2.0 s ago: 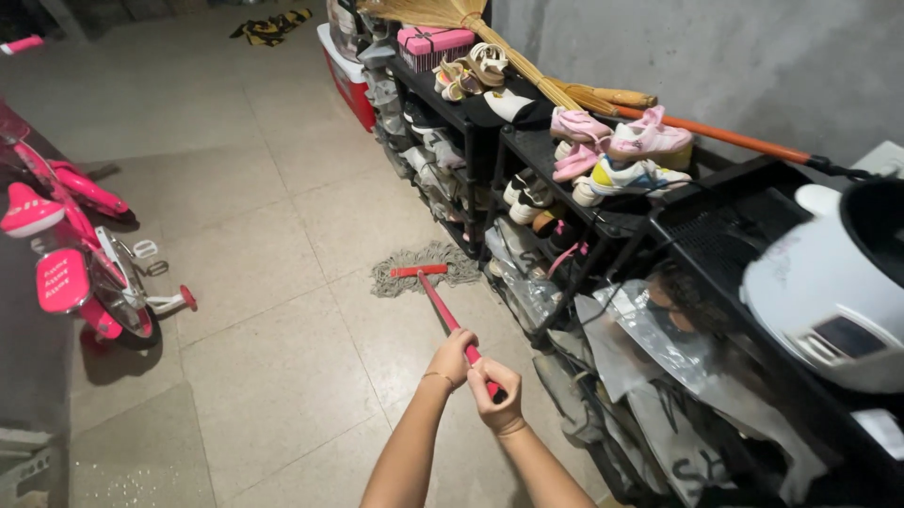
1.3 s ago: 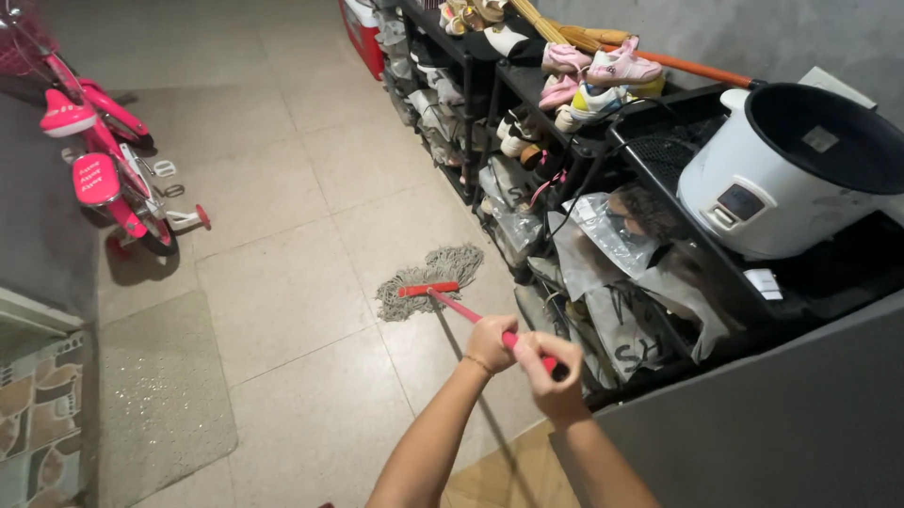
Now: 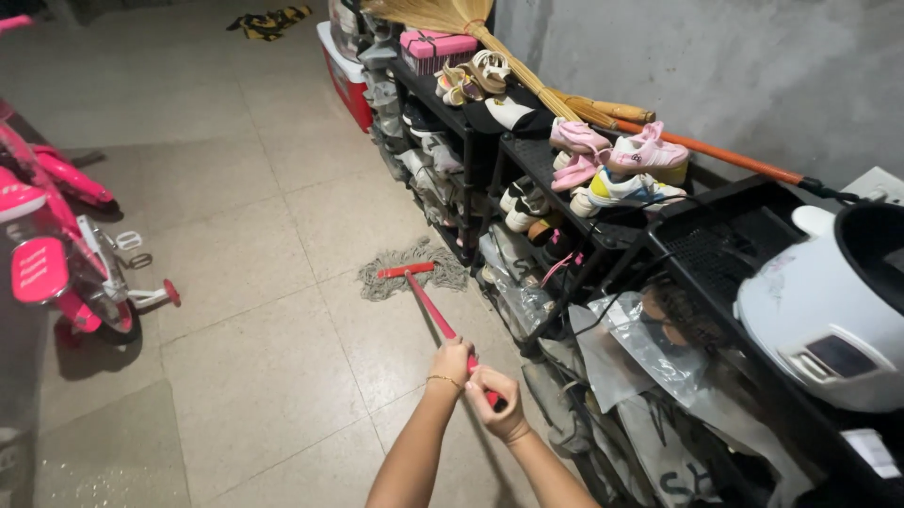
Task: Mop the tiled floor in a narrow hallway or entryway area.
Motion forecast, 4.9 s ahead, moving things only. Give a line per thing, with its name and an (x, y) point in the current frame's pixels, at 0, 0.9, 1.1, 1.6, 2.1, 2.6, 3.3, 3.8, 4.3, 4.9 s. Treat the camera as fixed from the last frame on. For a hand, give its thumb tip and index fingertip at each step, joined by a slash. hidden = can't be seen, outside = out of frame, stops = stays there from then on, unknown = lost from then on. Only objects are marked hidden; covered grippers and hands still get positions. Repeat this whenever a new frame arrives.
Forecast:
red-handled string mop: (418, 291) outside (324, 489) (280, 326) (266, 365) outside (175, 446) (134, 363) (130, 495) outside
left hand: (472, 358)/(470, 354) outside outside (336, 399)/(338, 378) (354, 418)/(345, 411) outside (314, 469)/(302, 473) (237, 416)/(232, 399) (260, 485)/(252, 480) outside
right hand: (471, 382)/(479, 395) outside outside (298, 442)/(307, 450) (313, 469)/(323, 481) outside outside (180, 458)/(187, 466) outside outside

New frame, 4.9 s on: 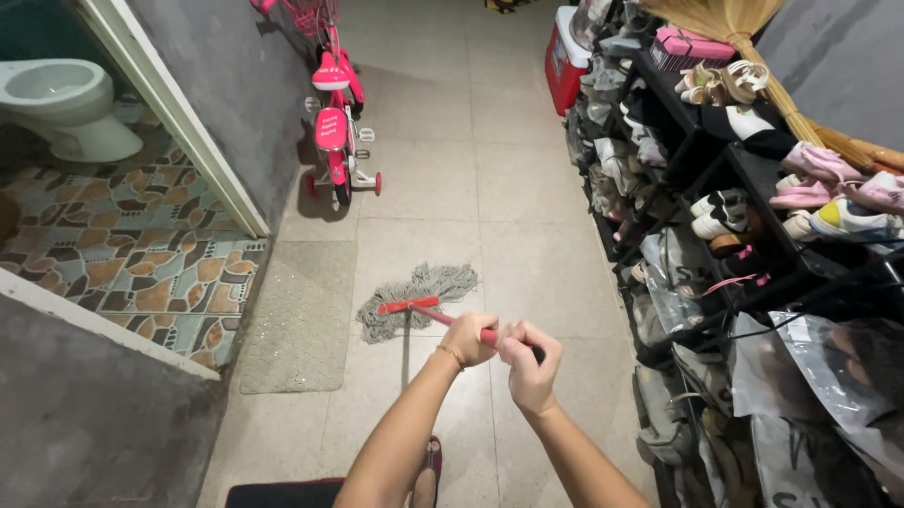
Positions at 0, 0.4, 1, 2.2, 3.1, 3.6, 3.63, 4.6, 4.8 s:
red-handled string mop: (427, 312) (393, 227) (384, 181) (396, 258) (355, 174) (354, 162) (355, 163) (423, 185) (440, 186)
left hand: (499, 340)/(490, 336) (444, 300)/(440, 288) (424, 249)/(421, 234) (471, 314)/(459, 314) (416, 236)/(406, 236) (406, 240)/(404, 234) (408, 241)/(406, 235) (450, 275)/(451, 265) (470, 269)/(463, 264)
right hand: (509, 339)/(515, 355) (444, 302)/(447, 310) (424, 238)/(424, 246) (468, 318)/(475, 329) (401, 216)/(405, 225) (398, 220)/(401, 227) (401, 221)/(404, 229) (449, 268)/(449, 273) (465, 255)/(465, 261)

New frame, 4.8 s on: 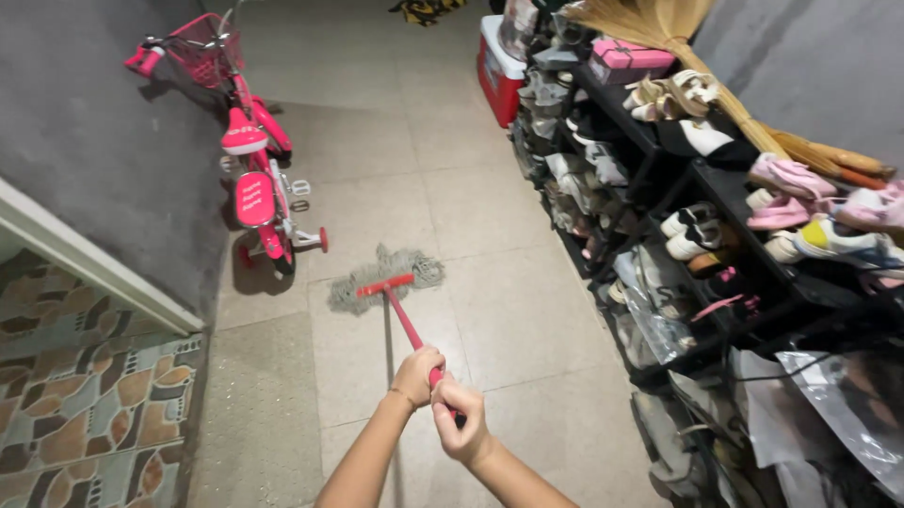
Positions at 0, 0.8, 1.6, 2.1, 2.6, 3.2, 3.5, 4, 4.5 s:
red-handled string mop: (394, 301) (429, 246) (467, 251) (523, 311) (534, 331) (509, 205) (545, 215) (565, 197) (562, 191)
left hand: (446, 377)/(437, 372) (463, 310)/(460, 305) (511, 315)/(504, 306) (569, 355)/(563, 349) (582, 359)/(579, 356) (506, 276)/(512, 262) (567, 265)/(563, 263) (597, 263)/(583, 263) (575, 274)/(568, 263)
right hand: (441, 404)/(443, 412) (463, 313)/(460, 319) (512, 300)/(511, 315) (579, 348)/(581, 367) (595, 353)/(603, 376) (513, 263)/(519, 275) (570, 216)/(580, 236) (607, 225)/(612, 245) (578, 243)/(583, 255)

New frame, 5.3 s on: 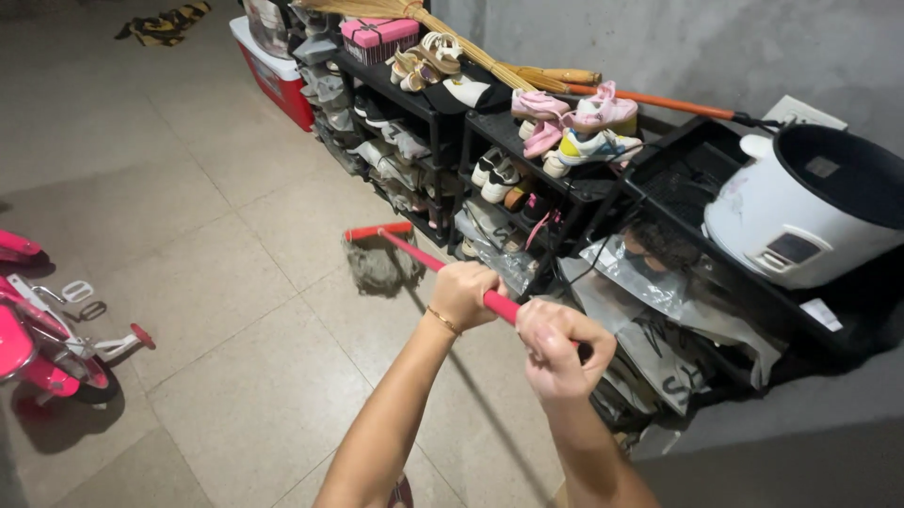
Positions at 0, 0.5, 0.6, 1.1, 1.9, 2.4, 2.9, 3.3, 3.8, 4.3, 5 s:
red-handled string mop: (403, 244) (397, 279) (386, 270) (368, 197) (402, 219) (395, 206) (414, 271) (450, 333) (424, 280) (383, 168) (374, 148)
left hand: (503, 286)/(490, 293) (456, 320)/(455, 308) (448, 312)/(448, 298) (402, 282)/(406, 260) (461, 269)/(447, 276) (448, 255)/(440, 255) (483, 319)/(475, 322) (522, 377)/(509, 381) (486, 343)/(480, 348) (435, 246)/(426, 240) (422, 181)/(415, 188)
right hand: (547, 332)/(549, 358) (454, 329)/(459, 344) (444, 314)/(452, 331) (391, 262)/(398, 272) (446, 252)/(454, 268) (434, 233)/(440, 249) (491, 321)/(503, 340) (540, 409)/(554, 427) (499, 368)/(507, 382) (430, 233)/(439, 241) (422, 166)/(432, 181)

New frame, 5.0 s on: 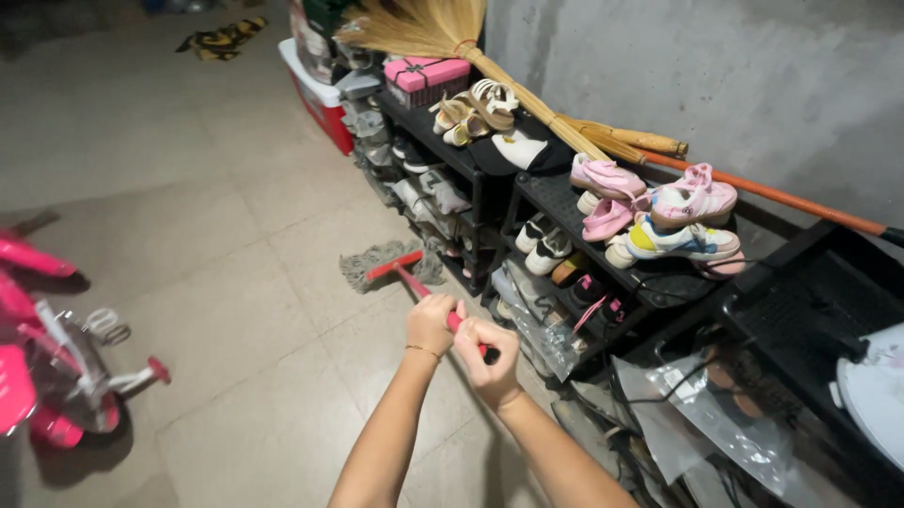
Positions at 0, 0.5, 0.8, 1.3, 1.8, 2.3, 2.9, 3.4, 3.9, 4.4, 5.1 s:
red-handled string mop: (408, 278) (439, 385) (433, 378) (388, 272) (384, 261) (372, 238) (393, 355) (402, 438) (354, 330) (319, 243) (359, 334)
left hand: (462, 303)/(453, 311) (513, 394)/(505, 406) (496, 407)/(488, 411) (437, 344)/(439, 326) (446, 305)/(437, 307) (425, 311)/(421, 300) (482, 376)/(467, 373) (499, 429)/(491, 426) (431, 370)/(426, 365) (379, 311)/(375, 290) (417, 372)/(411, 363)
right hand: (462, 331)/(472, 350) (551, 493)/outside (506, 475)/(519, 493) (438, 360)/(443, 372) (433, 313)/(443, 329) (409, 314)/(416, 327) (475, 396)/(480, 404) (505, 472)/(527, 493) (422, 393)/(431, 401) (356, 312)/(364, 319) (381, 387)/(396, 401)

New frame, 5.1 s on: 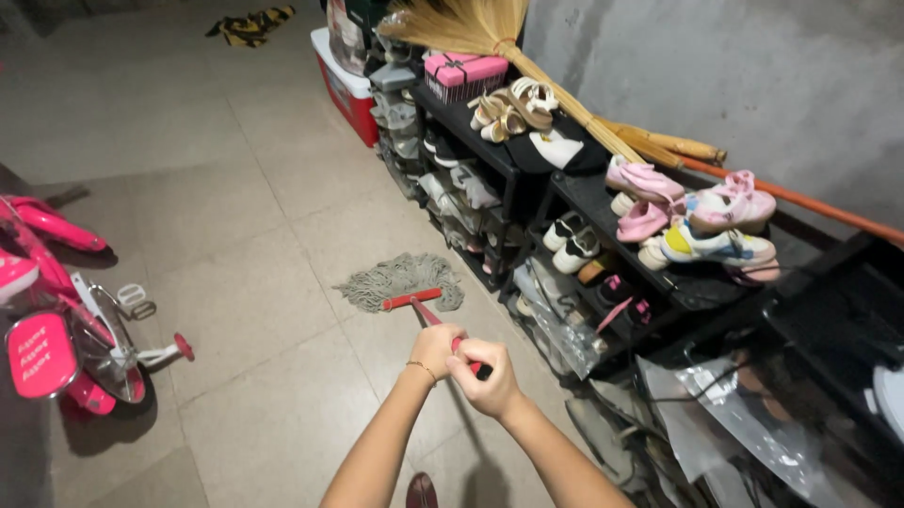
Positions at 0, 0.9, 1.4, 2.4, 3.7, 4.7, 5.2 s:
red-handled string mop: (422, 310) (412, 203) (403, 187) (378, 333) (324, 310) (261, 280) (231, 257)
left hand: (470, 352)/(463, 343) (437, 297)/(442, 278) (442, 259)/(436, 251) (459, 338)/(449, 340) (410, 308)/(406, 300) (347, 307)/(342, 310) (302, 297)/(301, 289)
right hand: (452, 360)/(466, 373) (436, 288)/(440, 294) (425, 239)/(430, 246) (461, 343)/(476, 359) (397, 307)/(415, 317) (328, 322)/(341, 328) (274, 306)/(283, 309)

